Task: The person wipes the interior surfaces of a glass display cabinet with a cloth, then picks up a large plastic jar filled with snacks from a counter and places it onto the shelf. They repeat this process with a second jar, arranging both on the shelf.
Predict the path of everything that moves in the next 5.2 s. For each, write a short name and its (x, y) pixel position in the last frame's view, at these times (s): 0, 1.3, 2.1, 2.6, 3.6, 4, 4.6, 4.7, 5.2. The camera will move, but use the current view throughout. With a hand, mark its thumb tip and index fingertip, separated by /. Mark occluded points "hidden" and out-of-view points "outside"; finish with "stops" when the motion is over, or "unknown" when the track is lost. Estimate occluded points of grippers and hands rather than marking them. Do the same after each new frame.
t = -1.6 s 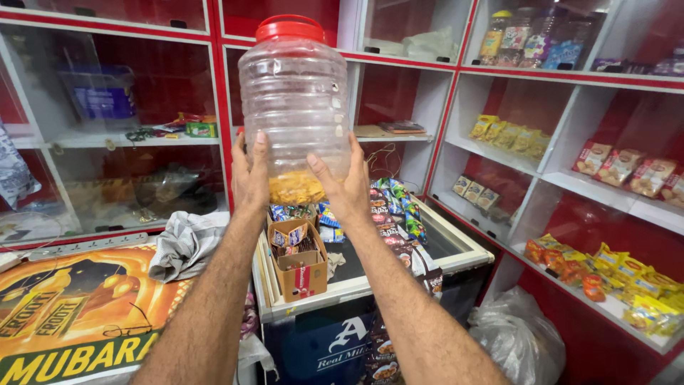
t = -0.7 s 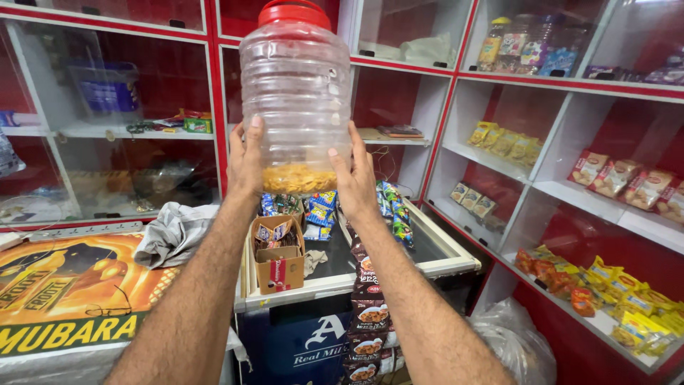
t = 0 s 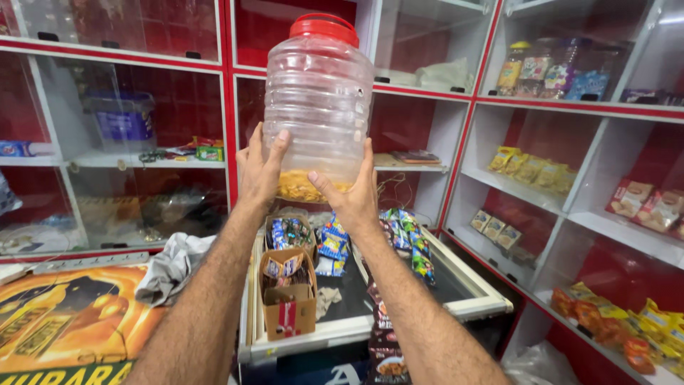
large ribbed clear jar with red lid: (317, 112) (315, 74) (320, 24) outside outside outside stops
left hand: (284, 136)/(257, 124) (310, 94)/(281, 82) (320, 38)/(292, 21) outside outside outside outside stops
right hand: (312, 177)/(373, 139) (311, 111)/(351, 82) (321, 53)/(354, 23) outside outside outside outside stops

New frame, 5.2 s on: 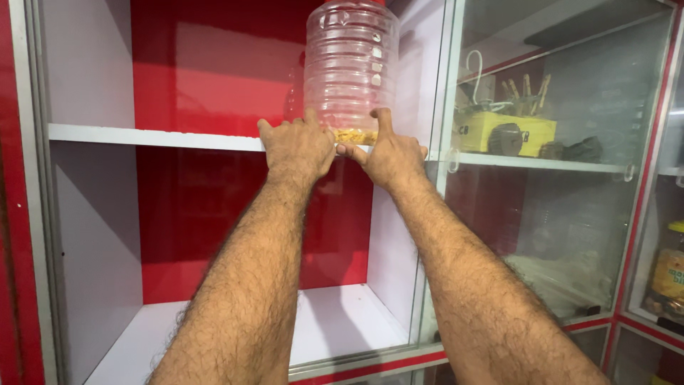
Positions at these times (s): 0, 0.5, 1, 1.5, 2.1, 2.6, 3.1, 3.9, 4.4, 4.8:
left hand: (327, 153)/(312, 150) (332, 139)/(313, 119) (320, 202)/(296, 138) (245, 330)/(221, 244) outside unknown
right hand: (338, 151)/(375, 113) (339, 150)/(375, 120) (354, 197)/(383, 141) (277, 332)/(289, 221) outside unknown

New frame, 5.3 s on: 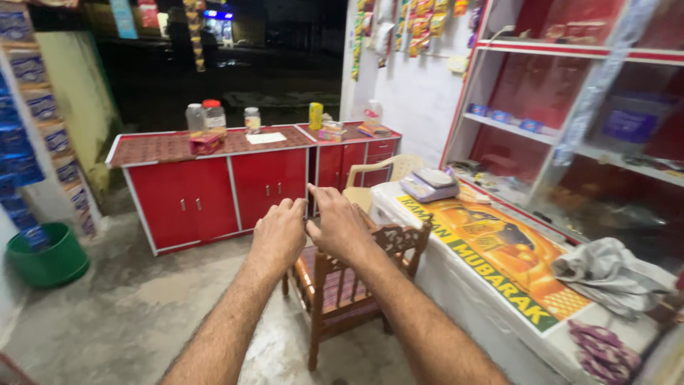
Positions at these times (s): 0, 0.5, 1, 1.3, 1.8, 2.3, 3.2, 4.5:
left hand: (297, 225)/(302, 203) (218, 207)/(218, 188) (205, 169)/(202, 153) (204, 158)/(202, 144) (195, 137)/(191, 124) (180, 125)/(178, 114) (189, 106)/(187, 97) (183, 94)/(182, 91)
right hand: (311, 224)/(313, 186) (224, 208)/(227, 175) (211, 170)/(212, 145) (209, 159)/(209, 135) (197, 137)/(199, 113) (184, 126)/(183, 112) (192, 106)/(190, 92) (186, 95)/(188, 87)

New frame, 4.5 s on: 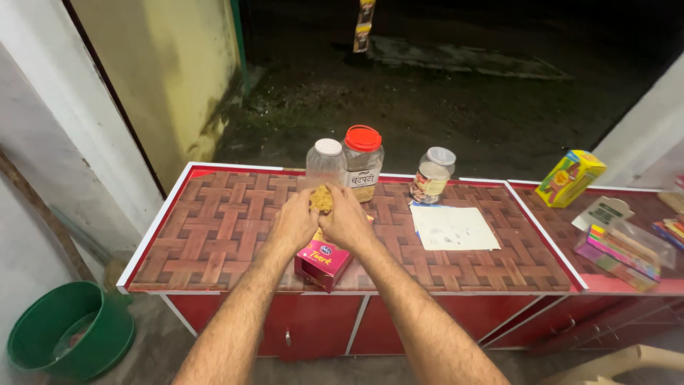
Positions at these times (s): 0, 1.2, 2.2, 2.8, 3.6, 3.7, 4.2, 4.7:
clear snack jar with white lid: (326, 174) (325, 187) (317, 125) (432, 115) outside outside hidden hidden
left hand: (314, 211)/(312, 193) (326, 179)/(311, 145) (326, 101)/(295, 64) (418, 106)/(411, 86) outside outside unknown
right hand: (321, 216)/(329, 185) (326, 174)/(340, 153) (312, 127)/(344, 106) (404, 136)/(474, 101) outside outside unknown

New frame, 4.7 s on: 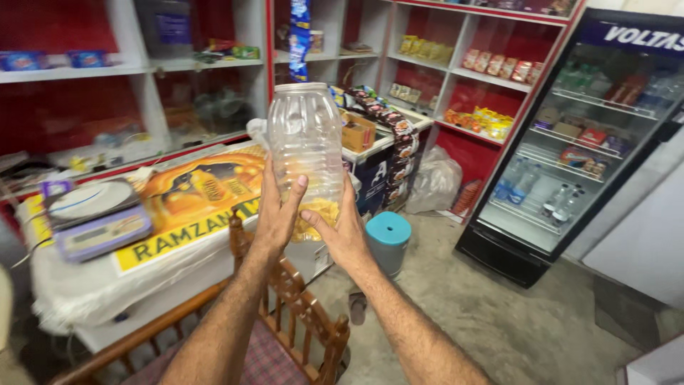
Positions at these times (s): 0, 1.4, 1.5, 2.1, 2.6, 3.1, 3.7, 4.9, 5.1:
clear snack jar with white lid: (306, 160) (367, 124) (361, 122) (320, 123) (308, 134) (312, 131) (309, 138) (308, 135) (311, 131)
purple and white patterned cloth: (327, 157) (327, 157) (327, 157) (327, 157) (327, 157) (318, 161) (301, 111) (292, 116) (296, 112)
left hand: (304, 179)/(271, 152) (374, 116)/(346, 109) (368, 112)/(340, 104) (327, 111)/(304, 107) (313, 126)/(295, 118) (314, 125)/(296, 117) (314, 134)/(297, 126) (314, 131)/(296, 119) (320, 131)/(298, 116)
right hand: (303, 215)/(346, 170) (374, 147)/(382, 122) (368, 144)/(374, 119) (326, 140)/(329, 122) (319, 147)/(313, 131) (323, 160)/(318, 156) (311, 112)/(307, 106) (301, 115)/(300, 111) (304, 112)/(300, 106)

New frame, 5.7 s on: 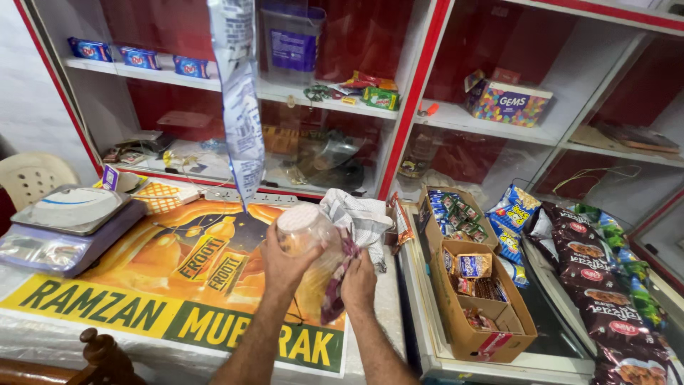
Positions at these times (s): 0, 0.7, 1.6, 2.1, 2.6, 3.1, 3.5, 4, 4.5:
clear snack jar with white lid: (310, 257) (280, 245) (303, 286) (289, 284) (283, 279) (306, 275) (316, 271) stops
purple and white patterned cloth: (338, 280) (328, 205) (339, 345) (322, 255) (323, 255) (330, 240) (326, 318) (316, 304) (328, 320)
left hand: (325, 250)/(279, 222) (299, 228)/(246, 207) (317, 277)/(272, 252) (310, 261)/(260, 268) (304, 258)/(257, 270) (321, 262)/(283, 260) (329, 256)/(282, 252) (323, 248)/(282, 243) (323, 244)/(280, 245)
right hand: (358, 256)/(358, 246) (312, 248)/(317, 217) (335, 295)/(339, 259) (322, 280)/(331, 245) (314, 287)/(319, 255) (327, 262)/(337, 240) (329, 294)/(342, 281) (314, 296)/(332, 283) (324, 315)/(342, 294)

